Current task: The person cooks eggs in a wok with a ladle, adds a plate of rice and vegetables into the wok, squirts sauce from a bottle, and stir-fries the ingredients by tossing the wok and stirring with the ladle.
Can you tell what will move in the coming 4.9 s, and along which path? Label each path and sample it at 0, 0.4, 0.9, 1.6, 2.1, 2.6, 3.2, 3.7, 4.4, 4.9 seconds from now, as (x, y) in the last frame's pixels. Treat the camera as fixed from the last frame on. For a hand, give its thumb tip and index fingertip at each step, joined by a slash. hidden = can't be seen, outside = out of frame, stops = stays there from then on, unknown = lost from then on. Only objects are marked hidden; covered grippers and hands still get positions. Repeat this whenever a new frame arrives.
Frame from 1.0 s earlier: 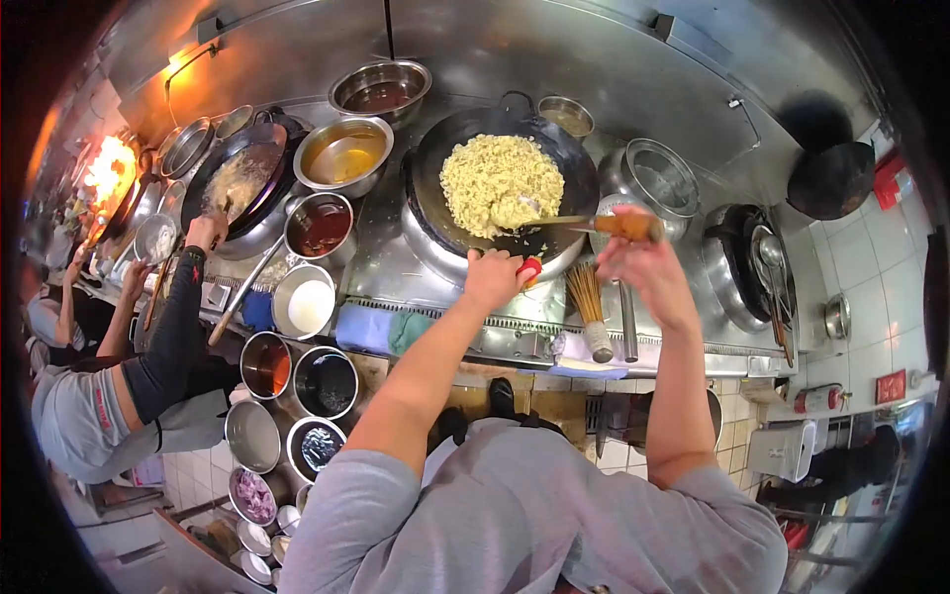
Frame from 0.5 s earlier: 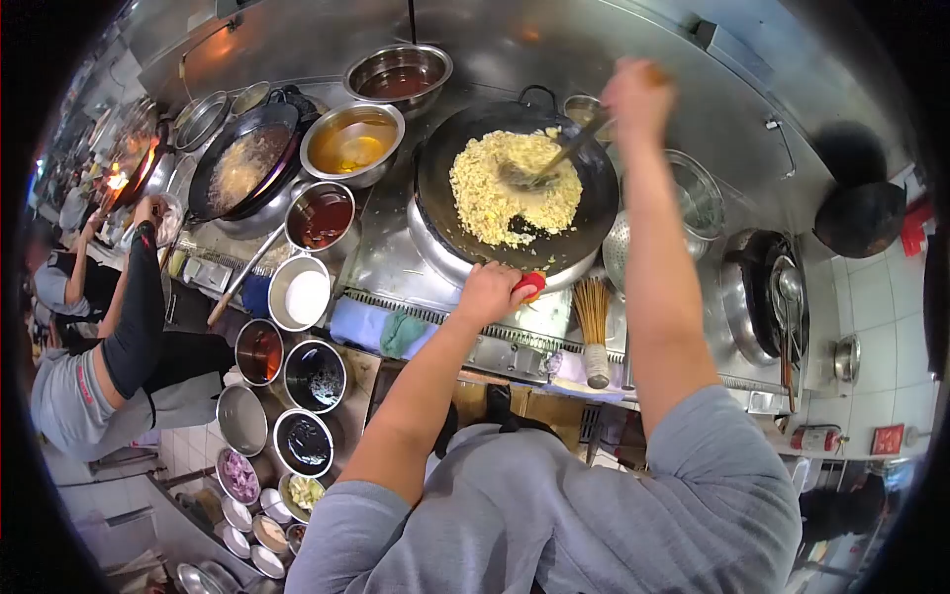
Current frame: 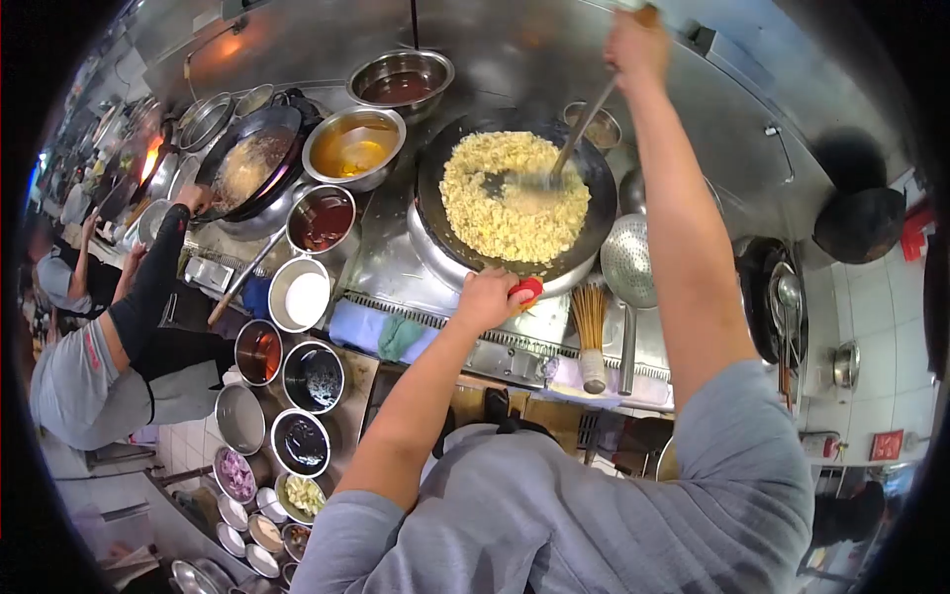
metal ladle with wooden handle: (582, 122) (568, 187) (545, 280) stops
left hand: (529, 296)/(513, 289) (527, 296)/(514, 284) (518, 426)/(519, 402) (543, 446)/(539, 443) (667, 482)/(664, 467) (627, 540)/(628, 525) (599, 571)/(602, 556) (586, 586)/(590, 571) (602, 571)/(604, 554) unknown
right hand: (598, 19)/(606, 40) (602, 77)/(609, 98) (568, 441)/(583, 395) (639, 452)/(605, 445) outside outside (459, 476)/(436, 468) (584, 445)/(563, 440) (548, 430)/(532, 429) (524, 411)/(511, 414)

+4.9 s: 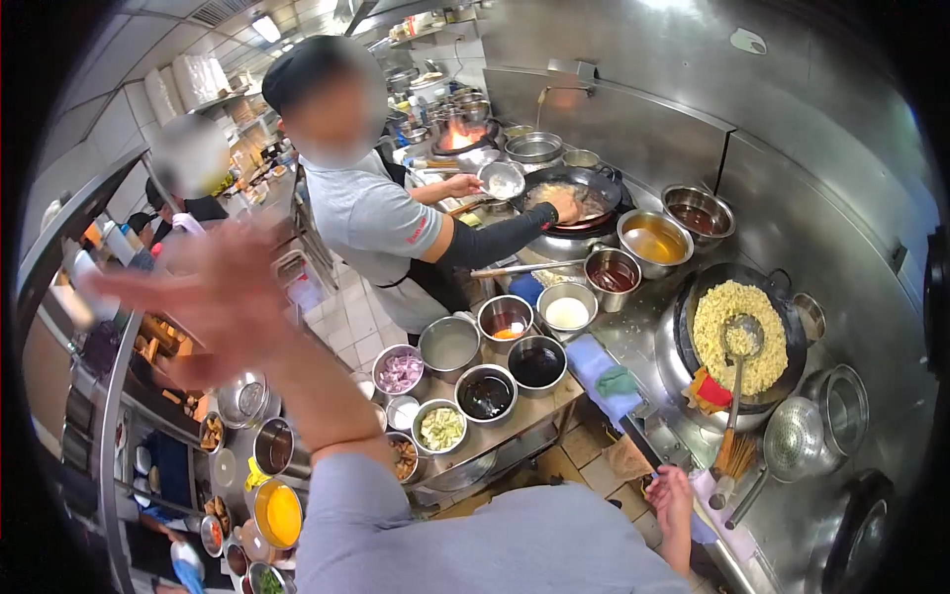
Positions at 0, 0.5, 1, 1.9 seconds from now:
left hand: (171, 410)/(128, 303) (510, 404)/(534, 396) (545, 475)/(543, 474) (540, 474)/(535, 471)
right hand: (675, 470)/(662, 471) (642, 486)/(626, 485) (710, 460)/(695, 453) (762, 450)/(751, 438)

